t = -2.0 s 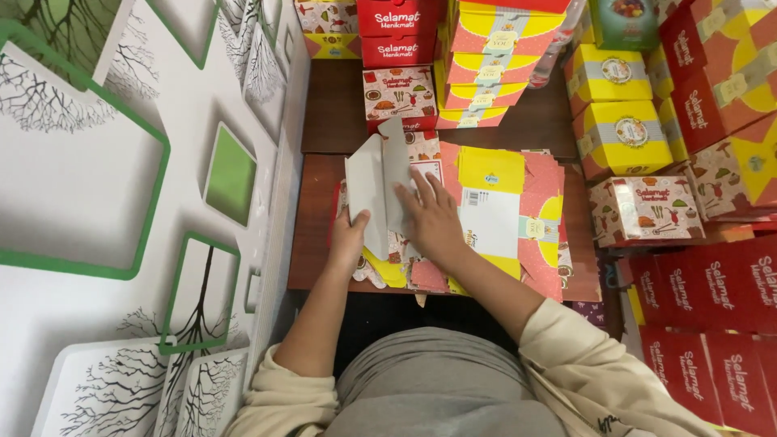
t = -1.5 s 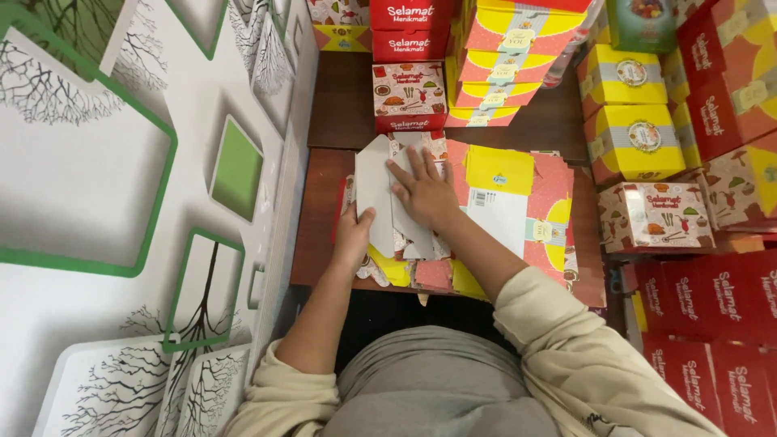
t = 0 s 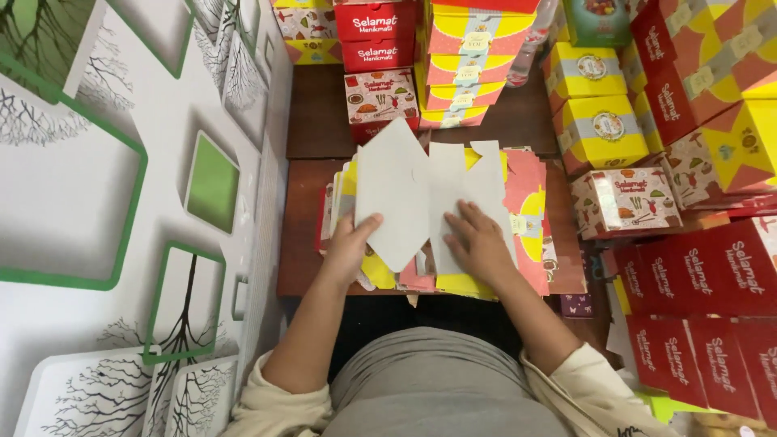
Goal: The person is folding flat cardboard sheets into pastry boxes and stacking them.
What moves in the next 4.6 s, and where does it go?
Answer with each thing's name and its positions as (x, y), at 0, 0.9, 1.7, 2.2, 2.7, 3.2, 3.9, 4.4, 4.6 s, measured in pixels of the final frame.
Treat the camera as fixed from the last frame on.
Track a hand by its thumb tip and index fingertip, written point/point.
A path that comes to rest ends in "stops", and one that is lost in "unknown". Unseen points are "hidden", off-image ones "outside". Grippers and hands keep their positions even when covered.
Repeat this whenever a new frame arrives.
red and white food-print pastry box: (427, 204) (445, 205) (417, 206) (416, 206) (415, 198) (416, 190) stops
left hand: (385, 214)/(380, 209) (412, 231)/(405, 202) (399, 292)/(408, 232) (402, 277)/(407, 232) (425, 255)/(432, 238) (425, 217)/(426, 204) (429, 220)/(425, 215) (437, 226)/(426, 219) (436, 226)/(426, 218)
right hand: (447, 238)/(445, 216) (444, 225)/(438, 205) (483, 282)/(472, 226) (500, 237)/(508, 239) (493, 223)/(504, 217) (504, 227)/(498, 229) (471, 212)/(470, 211) (480, 209)/(478, 210) (468, 217)/(465, 215)

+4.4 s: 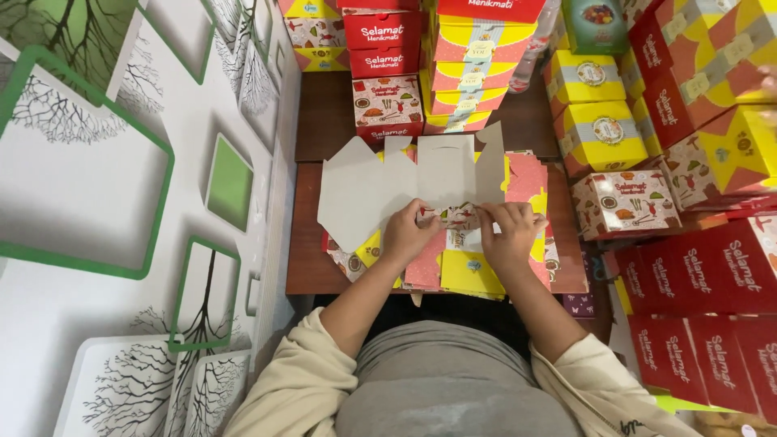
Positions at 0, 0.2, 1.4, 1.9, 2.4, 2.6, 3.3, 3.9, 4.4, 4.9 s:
red and white food-print pastry box: (420, 188) (421, 188) (421, 188) (426, 184) (420, 181) (419, 182) (452, 206) (445, 195) stops
left hand: (441, 224)/(431, 217) (441, 224)/(431, 217) (401, 223)/(403, 221) (425, 225)/(426, 225) (404, 228)/(405, 228) (415, 225)/(399, 227) (410, 189)/(418, 170) (447, 233)/(449, 226) (409, 248)/(425, 240) (426, 272)/(439, 237)
right hand: (483, 208)/(482, 209) (472, 216)/(469, 214) (467, 212)/(466, 214) (451, 225)/(449, 224) (515, 200)/(508, 188) (538, 199)/(522, 196) (478, 260)/(473, 240) (451, 274)/(439, 243) (515, 231)/(492, 217) (473, 237)/(463, 231)

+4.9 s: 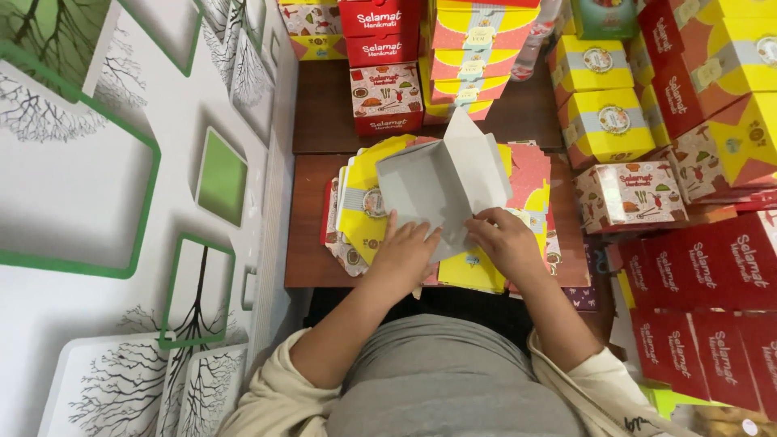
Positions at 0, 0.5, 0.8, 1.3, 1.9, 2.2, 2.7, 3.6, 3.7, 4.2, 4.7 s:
red and white food-print pastry box: (442, 188) (451, 186) (454, 179) (451, 179) (451, 179) (450, 181) (452, 174) (427, 209) (429, 209) (435, 199) (437, 200)
left hand: (428, 266)/(441, 230) (433, 241)/(432, 231) (414, 224)/(415, 220) (420, 219)/(420, 220) (408, 225)/(413, 208) (389, 240)/(395, 239) (425, 221)/(426, 218) (391, 210)/(386, 186) (393, 210)/(386, 185) (415, 217)/(409, 212) (378, 167)/(345, 165)
right hand: (476, 231)/(466, 224) (489, 221)/(488, 217) (495, 221)/(491, 220) (477, 214)/(477, 215) (456, 207)/(453, 207) (454, 203)/(451, 203) (450, 210)/(445, 211) (481, 211)/(466, 211) (476, 211)/(464, 205) (479, 208)/(479, 204) (494, 151)/(508, 144)

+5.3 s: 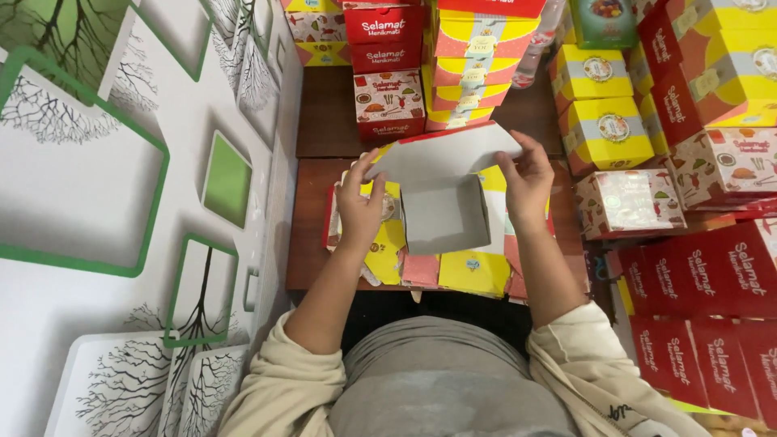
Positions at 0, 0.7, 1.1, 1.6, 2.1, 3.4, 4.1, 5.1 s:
red and white food-print pastry box: (443, 197) (446, 211) (448, 210) (445, 210) (440, 203) (436, 195) (389, 93) (392, 79)
left hand: (383, 178)/(377, 153) (411, 235)/(409, 193) (420, 240)/(408, 195) (412, 248)/(405, 194) (411, 235)/(414, 231) (393, 216)/(391, 195) stops
right hand: (501, 154)/(515, 134) (481, 226)/(483, 196) (485, 224)/(485, 198) (471, 251)/(481, 205) (477, 233)/(478, 227) (477, 219)/(474, 219) (415, 113)/(419, 111) (415, 202)/(415, 192)

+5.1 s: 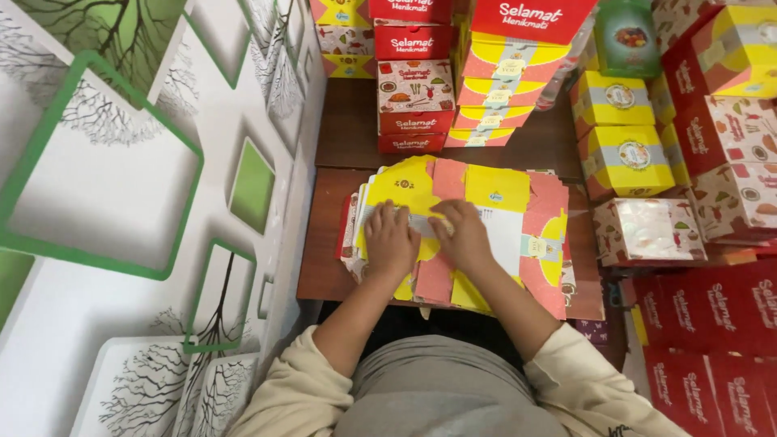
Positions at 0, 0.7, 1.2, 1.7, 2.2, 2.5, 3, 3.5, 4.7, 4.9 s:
yellow and pink cardboard box sheet: (461, 233) (461, 233) (461, 233) (461, 233) (461, 235) (460, 236) (461, 244) (511, 219) (466, 210) (480, 208)
left hand: (412, 229)/(407, 211) (417, 219)/(411, 211) (414, 219)/(411, 211) (414, 218)/(410, 210) (392, 204)/(362, 184) (390, 203)/(355, 179) (389, 202)/(373, 202) (367, 198)/(360, 193) (397, 229)/(376, 182) (426, 233)/(400, 189)
right hand: (430, 221)/(431, 210) (401, 248)/(405, 243) (397, 259)/(396, 254) (395, 269)/(393, 263) (509, 213)/(525, 200) (507, 211)/(537, 197) (529, 215)/(560, 203) (646, 212)/(647, 203) (524, 256)/(555, 230) (531, 252)/(552, 222)

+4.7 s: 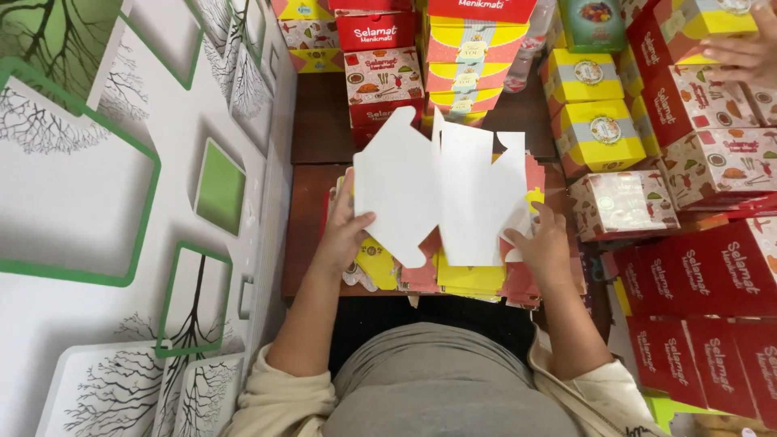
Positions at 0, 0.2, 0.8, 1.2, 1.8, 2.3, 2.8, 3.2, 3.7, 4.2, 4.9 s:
yellow and pink cardboard box sheet: (442, 192) (456, 190) (449, 203) (458, 207) (456, 209) (424, 209) (431, 206) (426, 216) (422, 206) (424, 202) (420, 200)
left hand: (375, 216)/(352, 171) (405, 218)/(377, 177) (404, 225)/(380, 186) (427, 224)/(403, 189) (427, 227)/(403, 191) (354, 219)/(340, 191) (370, 255)/(382, 222) (395, 244)/(394, 248) (390, 223)/(389, 210) (432, 264)/(423, 214) (441, 227)/(441, 201)
right hand: (504, 234)/(533, 206) (510, 230)/(529, 198) (479, 228)/(472, 212) (471, 226)/(470, 204) (465, 195)/(471, 176) (484, 223)/(469, 220) (515, 253)/(512, 227) (510, 233)/(520, 238) (495, 235)/(490, 216) (488, 239)/(492, 214) (459, 203)/(477, 176)

